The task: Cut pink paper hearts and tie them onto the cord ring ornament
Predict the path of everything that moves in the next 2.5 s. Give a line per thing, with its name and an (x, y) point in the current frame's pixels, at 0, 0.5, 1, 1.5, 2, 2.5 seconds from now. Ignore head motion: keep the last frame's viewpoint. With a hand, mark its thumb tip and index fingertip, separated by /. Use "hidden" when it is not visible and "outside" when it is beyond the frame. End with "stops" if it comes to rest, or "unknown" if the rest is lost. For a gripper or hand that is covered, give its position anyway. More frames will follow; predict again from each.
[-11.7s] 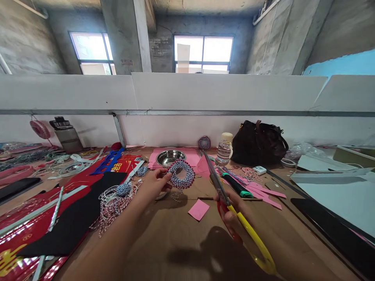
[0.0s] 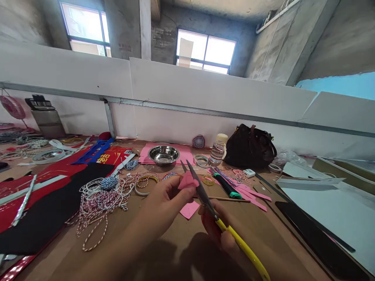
left hand: (197, 183)/(200, 188) (196, 181)/(203, 192) (197, 182)/(203, 192) (196, 179)/(201, 190) (193, 177)/(197, 187) (193, 177)/(197, 187)

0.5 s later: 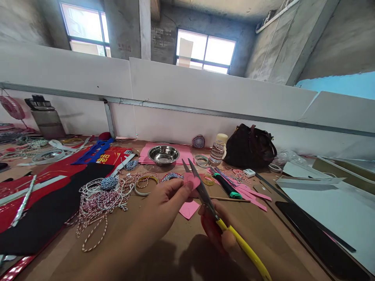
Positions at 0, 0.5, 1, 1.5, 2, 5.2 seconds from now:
left hand: (195, 181)/(203, 193) (196, 182)/(202, 192) (196, 180)/(201, 190) (193, 177)/(197, 187) (193, 177)/(196, 187) (188, 176)/(193, 181)

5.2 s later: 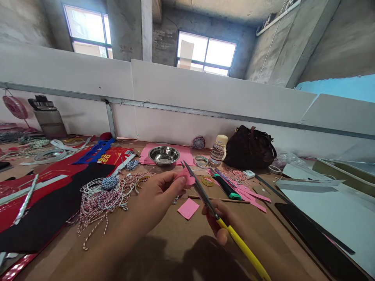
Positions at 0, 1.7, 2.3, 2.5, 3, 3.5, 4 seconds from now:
left hand: (188, 176)/(193, 182) (187, 172)/(182, 185) (190, 176)/(186, 188) (190, 176)/(190, 187) (188, 174)/(186, 185) (187, 174)/(185, 185) (185, 172)/(183, 183)

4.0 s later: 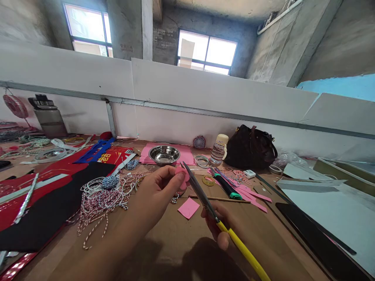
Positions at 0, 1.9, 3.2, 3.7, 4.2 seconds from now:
right hand: (206, 230)/(199, 218) (221, 245)/(201, 217) unknown

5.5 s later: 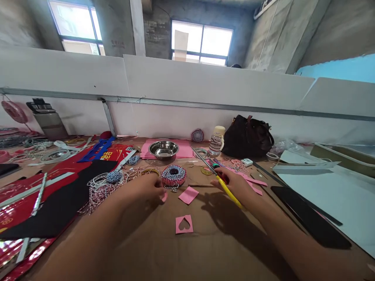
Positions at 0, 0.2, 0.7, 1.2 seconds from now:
left hand: (168, 190)/(161, 192) (170, 183)/(166, 185) unknown
right hand: (210, 183)/(212, 175) (210, 182)/(212, 173) (209, 182)/(211, 173) (214, 172)/(211, 168)

